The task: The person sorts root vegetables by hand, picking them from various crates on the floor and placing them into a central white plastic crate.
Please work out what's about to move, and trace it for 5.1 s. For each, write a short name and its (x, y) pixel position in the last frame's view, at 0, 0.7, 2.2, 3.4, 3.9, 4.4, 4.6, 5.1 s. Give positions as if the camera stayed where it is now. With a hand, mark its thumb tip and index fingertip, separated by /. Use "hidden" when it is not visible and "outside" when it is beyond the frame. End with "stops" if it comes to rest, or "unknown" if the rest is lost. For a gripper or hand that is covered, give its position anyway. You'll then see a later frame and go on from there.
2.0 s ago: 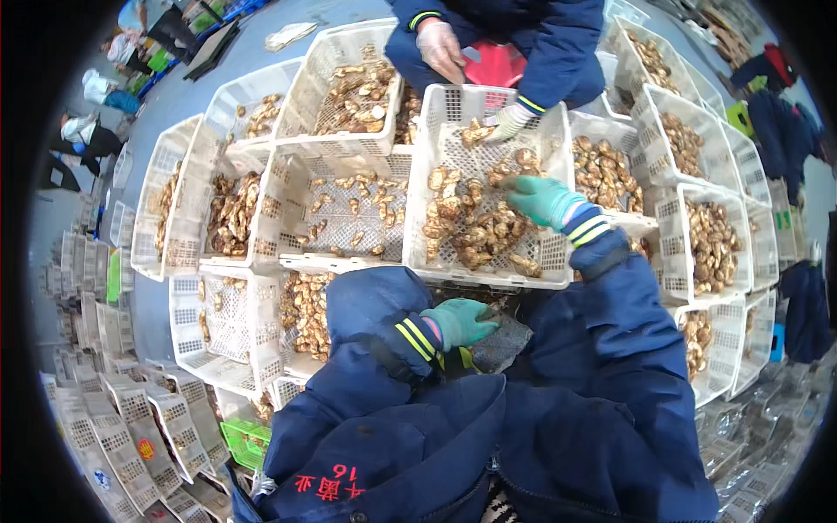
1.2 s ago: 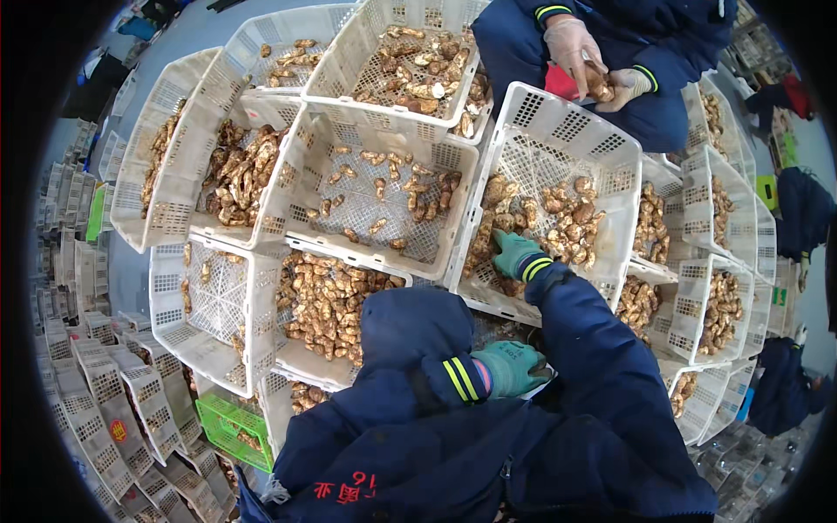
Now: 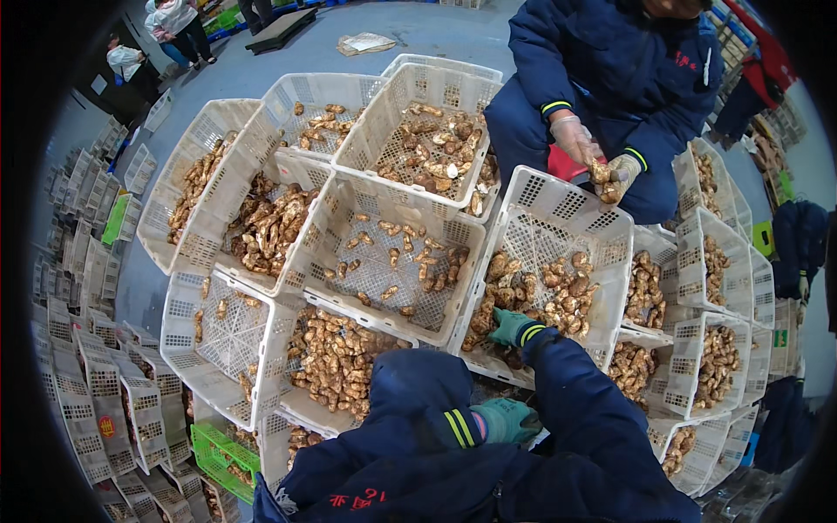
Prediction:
thick pale brown mushroom: (483, 318) (595, 361) (719, 363) hidden hidden hidden hidden hidden
small brown-capped mushroom: hidden hidden hidden (501, 309) (674, 322) hidden hidden hidden
small scraping knife: hidden (546, 368) hidden hidden (524, 403) (531, 419) hidden hidden
left hand: (535, 432)/(533, 420) (525, 346)/(551, 361) (519, 399)/(525, 388) (544, 426)/(528, 420) (538, 413)/(523, 408) (544, 426)/(525, 421) (541, 431)/(529, 421) (548, 431)/(534, 426)
right hand: (489, 337)/(496, 313) (595, 367)/(597, 316) (729, 366)/(720, 360) (515, 325)/(518, 320) (681, 335)/(674, 336) (568, 324)/(562, 304) (502, 336)/(498, 322) (499, 306)/(509, 279)

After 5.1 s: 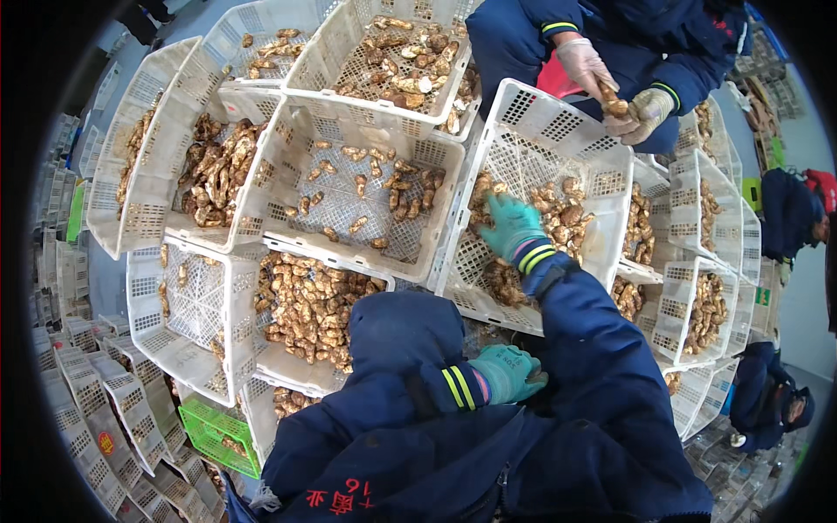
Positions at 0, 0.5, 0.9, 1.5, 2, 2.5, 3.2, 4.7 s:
large wide-capped mushroom: hidden hidden hidden (480, 244) (524, 227) (594, 276) (612, 272) hidden
left hand: (544, 382)/(528, 373) (534, 388)/(524, 374) (543, 328)/(539, 313) (543, 358)/(533, 345) (543, 344)/(531, 337) (568, 328)/(565, 332) (543, 323)/(543, 295) (541, 343)/(538, 325)
right hand: (484, 236)/(494, 206) (488, 234)/(491, 208) (581, 237)/(575, 227) (494, 256)/(497, 226) (533, 248)/(533, 242) (601, 289)/(582, 270) (601, 309)/(599, 300) (582, 214)/(579, 193)

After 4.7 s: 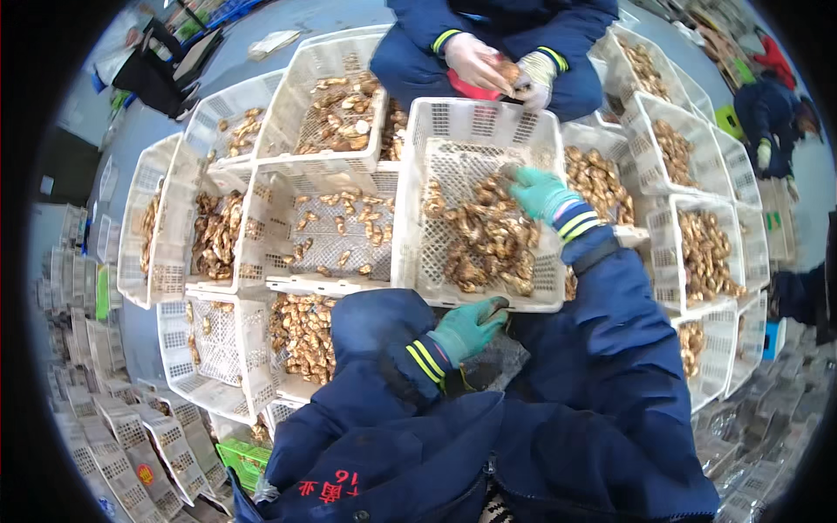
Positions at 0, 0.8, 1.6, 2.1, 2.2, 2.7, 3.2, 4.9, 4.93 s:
round-capped tan mushroom: hidden (462, 203) (478, 270) (496, 270) (505, 249) (502, 246) (491, 250) (631, 318) (630, 311)
left hand: (503, 317)/(502, 303) (467, 285)/(457, 256) (499, 288)/(503, 271) (489, 270)/(507, 288) (492, 272)/(509, 289) (482, 291)/(499, 274) (470, 269)/(488, 263) (489, 335)/(494, 334) (487, 336)/(492, 334)
right hand: (514, 189)/(510, 172) (472, 177)/(461, 178) (501, 264)/(500, 268) (500, 268)/(505, 264) (502, 274)/(510, 271) (497, 273)/(506, 273) (489, 276)/(491, 262) (623, 314)/(625, 322) (625, 313)/(625, 321)

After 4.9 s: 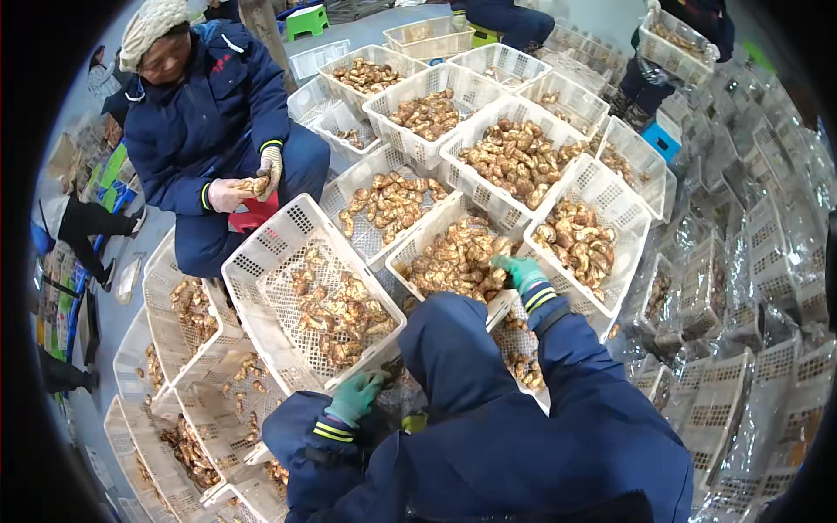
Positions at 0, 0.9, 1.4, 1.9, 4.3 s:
left hand: (379, 382)/(386, 377) (407, 379)/(402, 383) (404, 379)/(407, 379) (399, 373)/(400, 376) (413, 387)/(408, 387)
right hand: (496, 264)/(504, 267) (352, 284)/(352, 274) (355, 304)/(356, 289) (347, 283)/(352, 273) (347, 277)/(334, 277)

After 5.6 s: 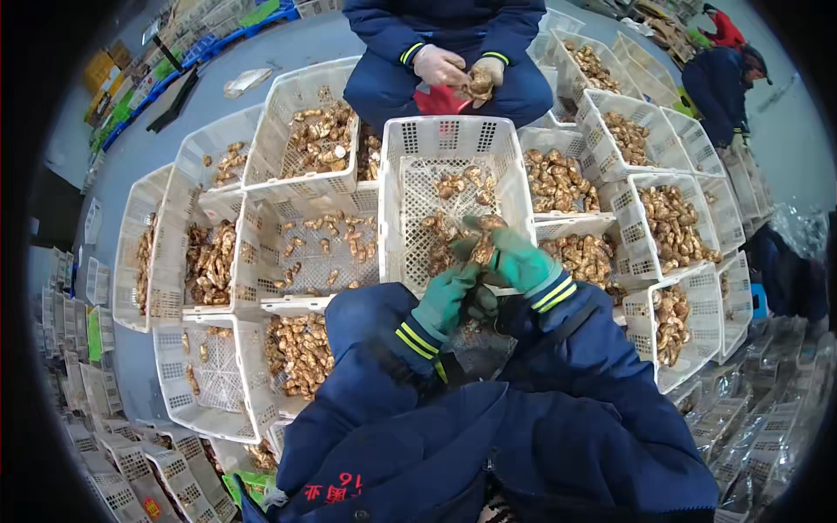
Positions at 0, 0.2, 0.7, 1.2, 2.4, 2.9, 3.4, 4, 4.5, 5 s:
brown mushroom: (485, 243) (477, 233) (517, 209) (692, 195) hidden hidden hidden hidden hidden hidden
tan mushroom: hidden hidden hidden hidden hidden (445, 273) (465, 221) (484, 245) (613, 224) hidden
small scraping knife: hidden hidden hidden hidden hidden hidden (473, 265) hidden hidden (496, 345)
left hand: (466, 275)/(489, 276) (462, 263)/(488, 269) (480, 295)/(493, 311) (510, 327)/(497, 349) (509, 336)/(495, 353) (505, 347)/(503, 347) (462, 260)/(485, 273) (480, 280)/(480, 279) (500, 329)/(504, 306) (500, 358)/(503, 342)
right hand: (489, 240)/(465, 231) (477, 253)/(459, 248) (516, 222)/(513, 219) (679, 190)/(679, 188) (618, 184)/(609, 180) (441, 270)/(433, 258) (484, 223)/(456, 192) (485, 273)/(474, 270) (616, 216)/(607, 216) (524, 213)/(514, 206)

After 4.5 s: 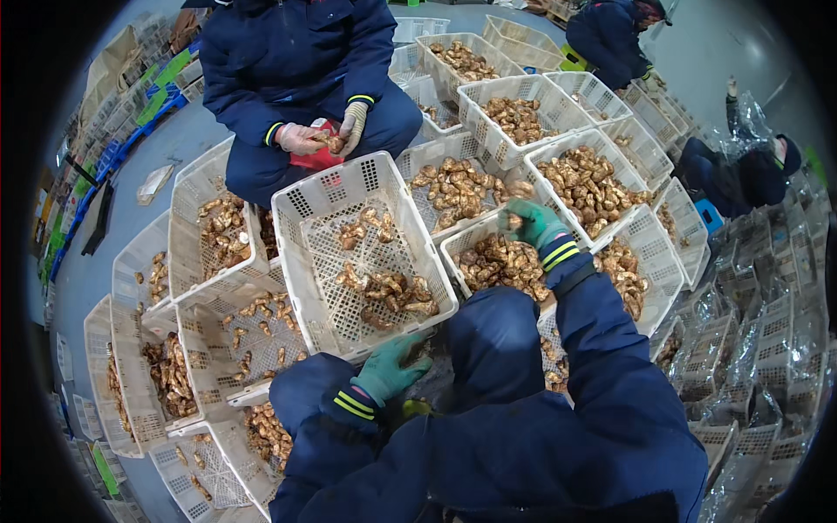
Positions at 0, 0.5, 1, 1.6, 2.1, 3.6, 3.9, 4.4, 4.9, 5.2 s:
long curved dark-capped mushroom: (377, 320) (377, 320) (381, 324) (379, 283) (390, 303) (374, 285) (382, 289) (377, 315) (392, 310) (396, 316)
small scraping knife: hidden (436, 374) (418, 351) (390, 314) hidden hidden hidden hidden hidden hidden
left hand: (431, 361)/(428, 338) (443, 386)/(444, 369) (439, 383)/(435, 366) (359, 306)/(408, 306) (392, 323)/(395, 329) (377, 328)/(396, 309) (352, 308)/(367, 289) (339, 306)/(362, 287) (366, 311)/(382, 281) (371, 319)/(370, 290)
right hand: (513, 207)/(506, 210) (417, 241)/(408, 236) (372, 320)/(370, 308) (399, 269)/(371, 241) (396, 290)/(385, 271) (382, 315)/(375, 318) (386, 310)/(391, 290) (396, 332)/(396, 302) (409, 332)/(410, 303) (406, 340)/(404, 314)

